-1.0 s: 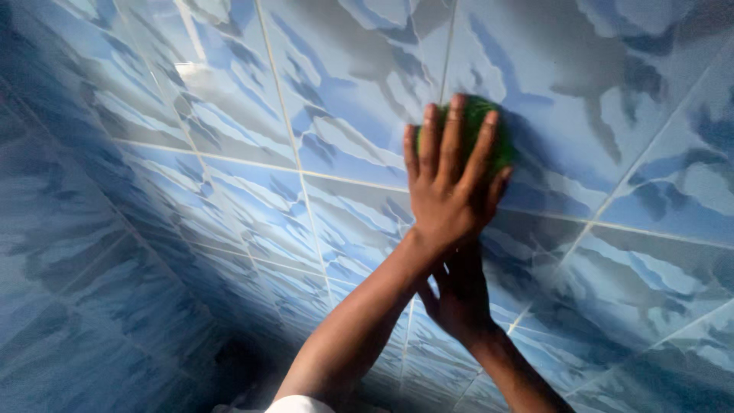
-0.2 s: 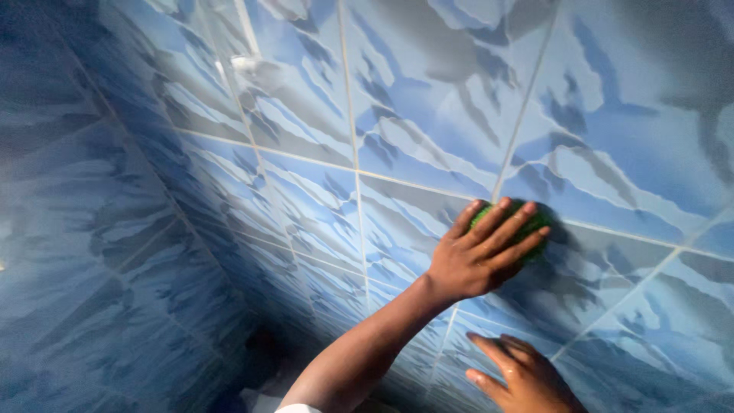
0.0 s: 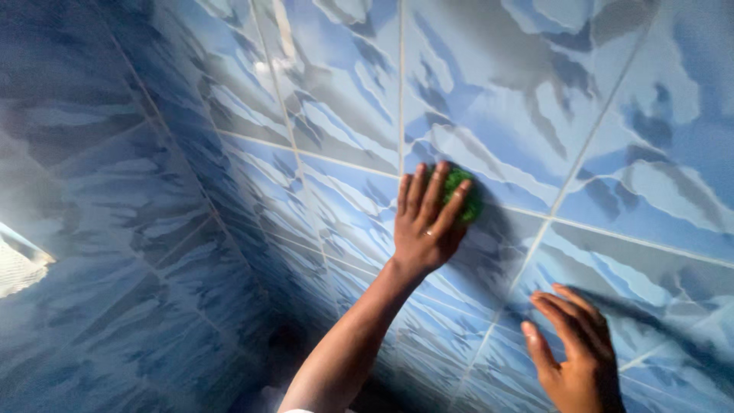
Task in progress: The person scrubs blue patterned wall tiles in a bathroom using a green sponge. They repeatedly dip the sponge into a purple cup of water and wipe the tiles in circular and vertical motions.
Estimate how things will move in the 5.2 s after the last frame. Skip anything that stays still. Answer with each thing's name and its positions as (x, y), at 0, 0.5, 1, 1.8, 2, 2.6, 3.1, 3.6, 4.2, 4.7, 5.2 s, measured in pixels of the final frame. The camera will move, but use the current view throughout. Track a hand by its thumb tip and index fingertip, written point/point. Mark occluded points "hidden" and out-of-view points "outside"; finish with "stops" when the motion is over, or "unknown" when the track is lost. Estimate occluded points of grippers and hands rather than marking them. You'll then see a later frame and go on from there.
green mesh sponge: (452, 195) (248, 149) (405, 217) outside outside outside outside outside outside (324, 407) (299, 408)
purple cup with handle: hidden hidden hidden (264, 403) (264, 403) (264, 403) (264, 403) (307, 373) (262, 363) (225, 379) outside
left hand: (468, 214)/(466, 181) (258, 151)/(234, 132) (421, 223)/(396, 198) outside outside outside outside outside outside/(347, 408) outside/(324, 398) (301, 408)/(305, 383)
right hand: (529, 326)/(538, 301) (515, 287)/(540, 272) (537, 315)/(561, 291) outside outside outside outside (370, 404)/(373, 399) outside outside/(348, 409) outside/(353, 411)

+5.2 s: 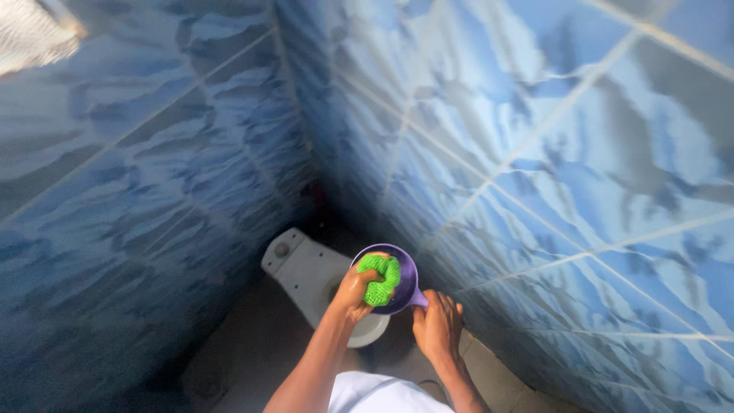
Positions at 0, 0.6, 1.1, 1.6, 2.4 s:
green mesh sponge: (378, 279) (400, 269) (368, 267) (353, 287) (349, 312)
purple cup with handle: (384, 279) (402, 299) (364, 270) (341, 202) (357, 231)
left hand: (381, 279)/(386, 258) (411, 238)/(411, 258) (376, 241)/(379, 254) (350, 263)/(357, 277) (343, 299)/(351, 305)
right hand: (416, 306)/(422, 295) (430, 312)/(439, 302) (405, 301)/(412, 291) (397, 279)/(396, 267) (390, 277)/(393, 273)

